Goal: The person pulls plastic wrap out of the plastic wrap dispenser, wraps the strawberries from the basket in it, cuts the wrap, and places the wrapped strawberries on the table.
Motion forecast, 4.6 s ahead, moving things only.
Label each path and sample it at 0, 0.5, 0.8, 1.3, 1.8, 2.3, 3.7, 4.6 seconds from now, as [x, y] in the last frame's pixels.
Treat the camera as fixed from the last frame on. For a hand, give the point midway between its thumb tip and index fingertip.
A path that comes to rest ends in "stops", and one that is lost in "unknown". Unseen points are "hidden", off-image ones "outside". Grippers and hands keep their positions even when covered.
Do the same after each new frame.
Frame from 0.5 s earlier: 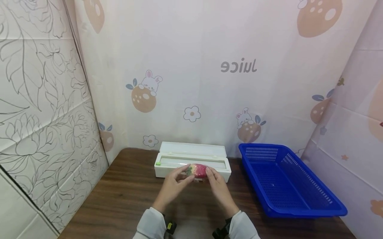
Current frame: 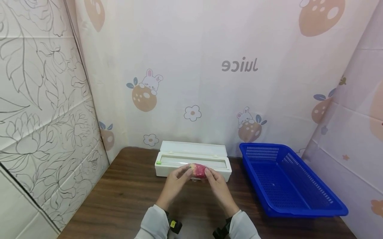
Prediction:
right hand: [210, 169] [207, 171] [207, 169] [204, 171] [203, 175] [205, 174] stops

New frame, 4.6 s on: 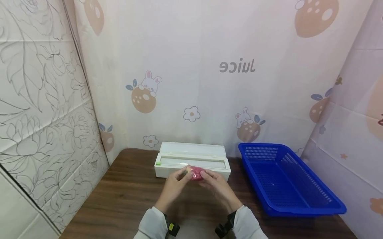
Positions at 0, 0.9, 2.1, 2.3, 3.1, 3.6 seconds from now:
plastic-wrapped red strawberry: [195, 173] [193, 173] [195, 186] [196, 193] [193, 204] hidden
left hand: [197, 170] [194, 170] [198, 187] [198, 193] [195, 204] unknown
right hand: [206, 172] [202, 170] [205, 189] [205, 195] [200, 209] unknown

